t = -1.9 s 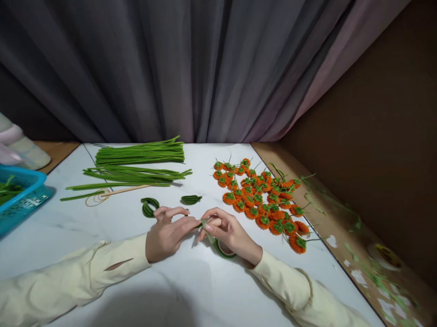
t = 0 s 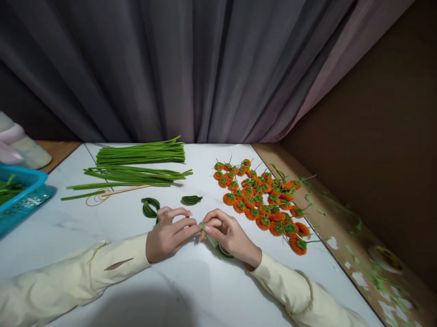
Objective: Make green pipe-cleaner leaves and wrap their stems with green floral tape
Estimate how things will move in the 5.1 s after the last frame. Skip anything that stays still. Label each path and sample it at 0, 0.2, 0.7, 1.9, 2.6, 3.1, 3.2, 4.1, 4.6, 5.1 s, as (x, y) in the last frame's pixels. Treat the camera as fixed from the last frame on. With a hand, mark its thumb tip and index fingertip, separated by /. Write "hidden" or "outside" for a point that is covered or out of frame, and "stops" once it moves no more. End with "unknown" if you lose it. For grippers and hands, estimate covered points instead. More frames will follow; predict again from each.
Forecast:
green pipe-cleaner leaf: (199, 227) (199, 227) (199, 227) (195, 227) (194, 232) (197, 229) (197, 227) (190, 241) (188, 243) (199, 231)
left hand: (191, 229)/(200, 228) (189, 227)/(200, 229) (186, 223)/(200, 226) (192, 220)/(197, 226) (192, 221)/(197, 229) (196, 224)/(202, 225) (197, 228)/(205, 225) (195, 234)/(199, 239) (198, 229)/(199, 234) (194, 226)/(202, 228)
right hand: (205, 226)/(205, 226) (204, 227)/(205, 226) (203, 227)/(205, 225) (200, 229)/(202, 229) (198, 234)/(203, 235) (201, 230)/(202, 238) (202, 230)/(206, 237) (198, 238)/(202, 245) (202, 237)/(203, 238) (206, 232)/(205, 233)

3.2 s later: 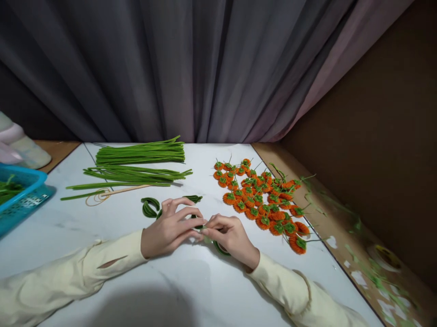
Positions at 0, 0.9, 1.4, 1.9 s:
green pipe-cleaner leaf: (197, 227) (190, 240) (187, 243) (199, 231)
left hand: (197, 228)/(204, 224) (194, 234)/(198, 239) (198, 229)/(198, 234) (194, 226)/(202, 228)

